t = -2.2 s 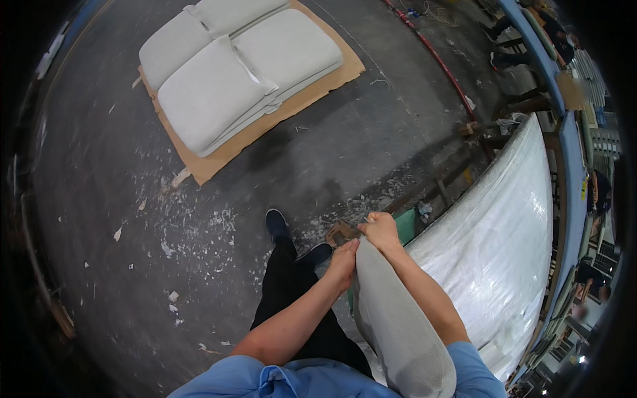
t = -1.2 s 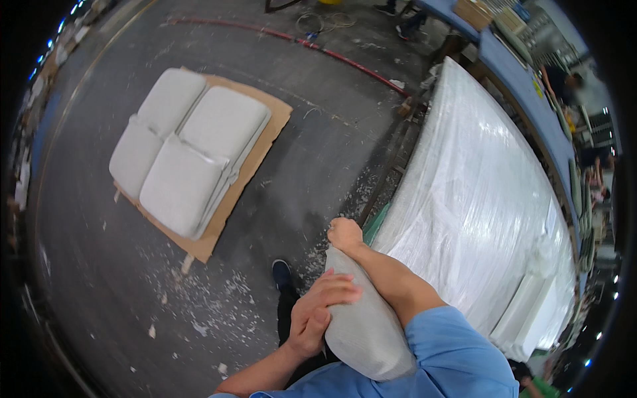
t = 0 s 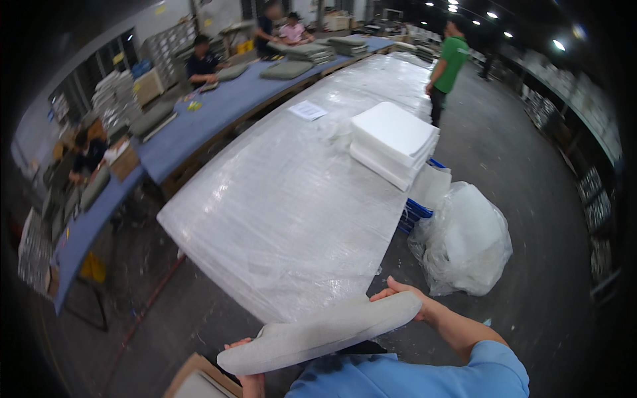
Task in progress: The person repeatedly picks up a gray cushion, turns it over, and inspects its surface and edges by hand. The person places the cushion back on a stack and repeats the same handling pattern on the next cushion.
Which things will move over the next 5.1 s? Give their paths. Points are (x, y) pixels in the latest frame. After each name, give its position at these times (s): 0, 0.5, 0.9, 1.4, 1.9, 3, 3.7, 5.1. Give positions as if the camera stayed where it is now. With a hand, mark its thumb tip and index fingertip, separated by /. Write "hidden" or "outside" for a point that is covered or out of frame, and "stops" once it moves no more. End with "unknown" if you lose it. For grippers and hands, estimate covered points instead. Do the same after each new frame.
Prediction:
light gray fabric cushion: (320, 333) (322, 328) (334, 321) (365, 322) (388, 330) (394, 328) (388, 326) (350, 332)
left hand: (224, 347)/(241, 344) (250, 326)/(242, 315) (340, 335)/(337, 300) (368, 340)/(382, 301) (404, 301)/(392, 299) (403, 285)/(409, 291) (397, 298)/(395, 297) (396, 304)/(402, 311)
right hand: (389, 278)/(371, 300) (385, 298)/(363, 310) (381, 313)/(366, 309) (388, 332)/(383, 326) (381, 346)/(390, 322) (411, 337)/(396, 329) (417, 333)/(406, 308) (389, 345)/(389, 338)

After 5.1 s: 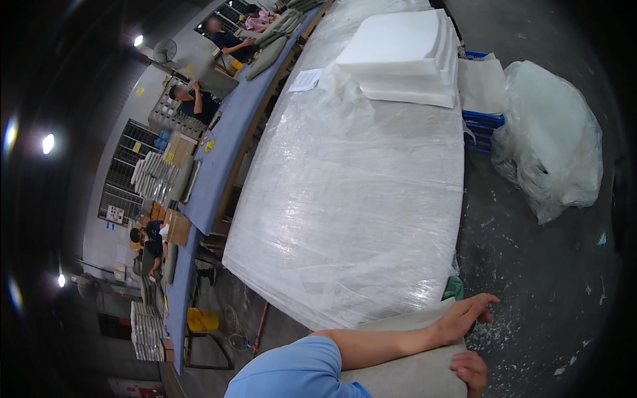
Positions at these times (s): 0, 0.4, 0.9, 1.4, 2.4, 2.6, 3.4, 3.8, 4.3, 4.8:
light gray fabric cushion: (408, 363) (424, 371) (474, 382) (484, 392) (464, 393) (443, 379) (391, 340) (381, 336) (378, 335) (377, 344)
left hand: (482, 299)/(495, 300) (484, 294)/(497, 300) (479, 348)/(530, 321) (469, 355)/(516, 304) (469, 322)/(495, 284) (468, 319)/(480, 295) (450, 302)/(460, 286) (450, 303)/(452, 299) (447, 307)/(450, 303) (453, 303)/(450, 301)
right hand: (454, 386)/(459, 372) (464, 379)/(446, 372) outside/(482, 353) outside/(515, 337) outside/(495, 368) outside/(470, 360) (448, 345)/(466, 336) (460, 326)/(453, 325) (461, 319)/(453, 315) (458, 312)/(451, 318)

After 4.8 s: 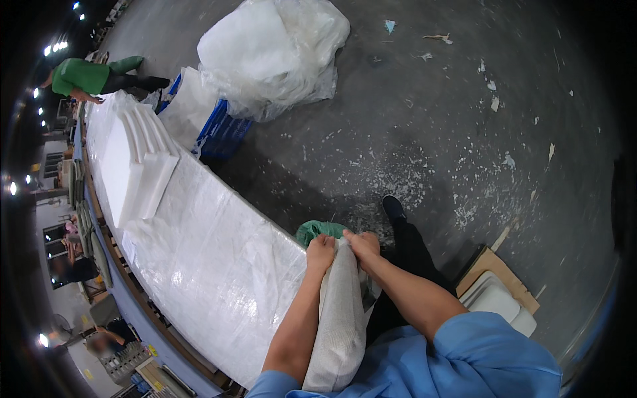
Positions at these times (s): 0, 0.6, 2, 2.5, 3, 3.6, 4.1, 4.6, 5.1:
light gray fabric cushion: (338, 318) (386, 322) (347, 314) (364, 307) (357, 300) (389, 321) (375, 327) (365, 329) (363, 327)
left hand: (333, 237)/(332, 237) (343, 218)/(341, 221) (328, 253)/(326, 251) (335, 233)/(331, 242) (343, 232)/(335, 234) (404, 366)/(378, 304) (377, 342)/(362, 314) (353, 336)/(340, 320) (338, 325)/(339, 309)
right hand: (348, 232)/(354, 238) (364, 235)/(367, 236) (374, 242)/(371, 248) (370, 238)/(373, 248) (377, 234)/(376, 247) (413, 326)/(374, 289) (375, 314)/(368, 307) (399, 302)/(369, 288) (358, 268)/(347, 286)

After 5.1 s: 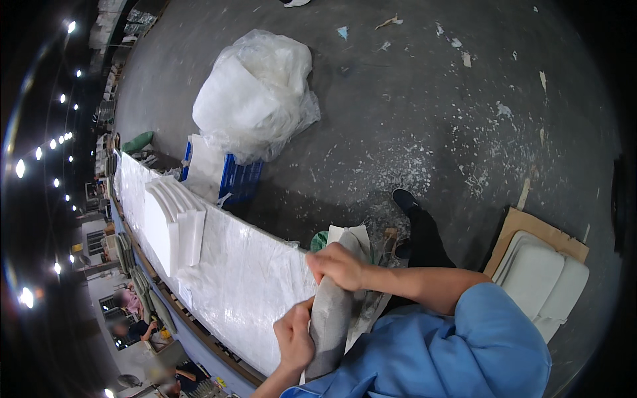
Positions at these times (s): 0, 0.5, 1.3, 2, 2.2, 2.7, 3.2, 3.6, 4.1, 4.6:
light gray fabric cushion: (333, 306) (334, 305) (340, 305) (341, 296) (346, 293) (360, 306) (370, 309) (354, 291) (379, 293) (394, 270)
left hand: (303, 304)/(313, 294) (312, 253)/(321, 231) (317, 236)/(327, 219) (340, 253)/(344, 243) (343, 249)/(341, 240) (346, 233)/(343, 237) (347, 228)/(347, 235) (352, 228)/(355, 235) (353, 225)/(352, 229) (344, 247)/(336, 236)
right hand: (312, 259)/(317, 276) (347, 273)/(340, 234) (356, 249)/(351, 235) (320, 371)/(264, 316) (330, 334)/(296, 279) (371, 233)/(376, 233) (366, 226)/(377, 231) (366, 225)/(373, 232) (370, 229)/(378, 231) (381, 212)/(387, 214)

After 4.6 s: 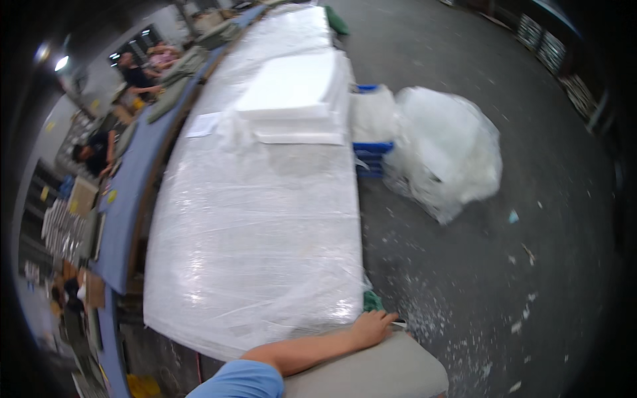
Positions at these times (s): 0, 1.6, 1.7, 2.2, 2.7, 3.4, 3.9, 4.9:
light gray fabric cushion: (368, 372) (337, 384) (335, 386) (344, 369) (349, 368) (344, 381) (337, 390) (339, 387)
left hand: (388, 333)/(391, 319) outside outside outside outside (345, 390)/(342, 380) (355, 397)/(339, 391) outside
right hand: (403, 330)/(400, 334) (321, 289)/(330, 301) (321, 288)/(330, 300) (337, 286)/(345, 291) (339, 292)/(348, 296) (333, 363)/(339, 359) (326, 372)/(345, 375) (337, 328)/(330, 323)

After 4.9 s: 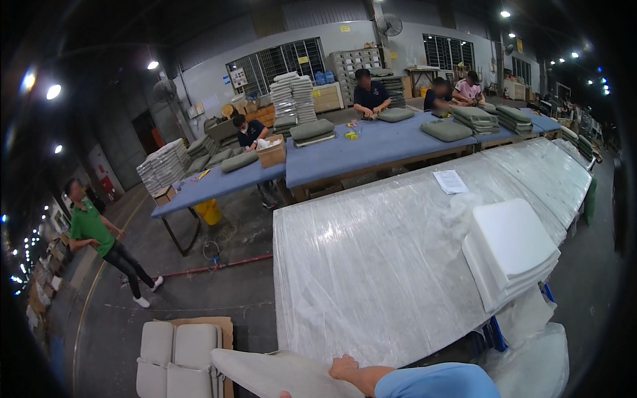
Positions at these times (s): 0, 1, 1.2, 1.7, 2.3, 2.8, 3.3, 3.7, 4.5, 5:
light gray fabric cushion: (285, 377) (295, 378) (287, 367) (279, 361) (277, 366) (270, 363) (270, 373) (269, 378) (266, 362) (275, 365)
left hand: (284, 393)/(270, 389) (288, 377)/(247, 374) (283, 380)/(245, 376) (278, 387)/(272, 378) (261, 391)/(258, 381) (231, 375)/(215, 372) (210, 365)/(211, 352) (208, 355)/(207, 345) (235, 371)/(217, 366) (245, 382)/(246, 373)
right hand: (334, 368)/(336, 362) (333, 369)/(339, 361) (321, 360)/(324, 357) (273, 371)/(262, 366) (294, 378)/(289, 371) (242, 374)/(232, 362) (241, 355)/(234, 349) (234, 349)/(229, 346) (228, 362)/(221, 350) (262, 355)/(261, 351)

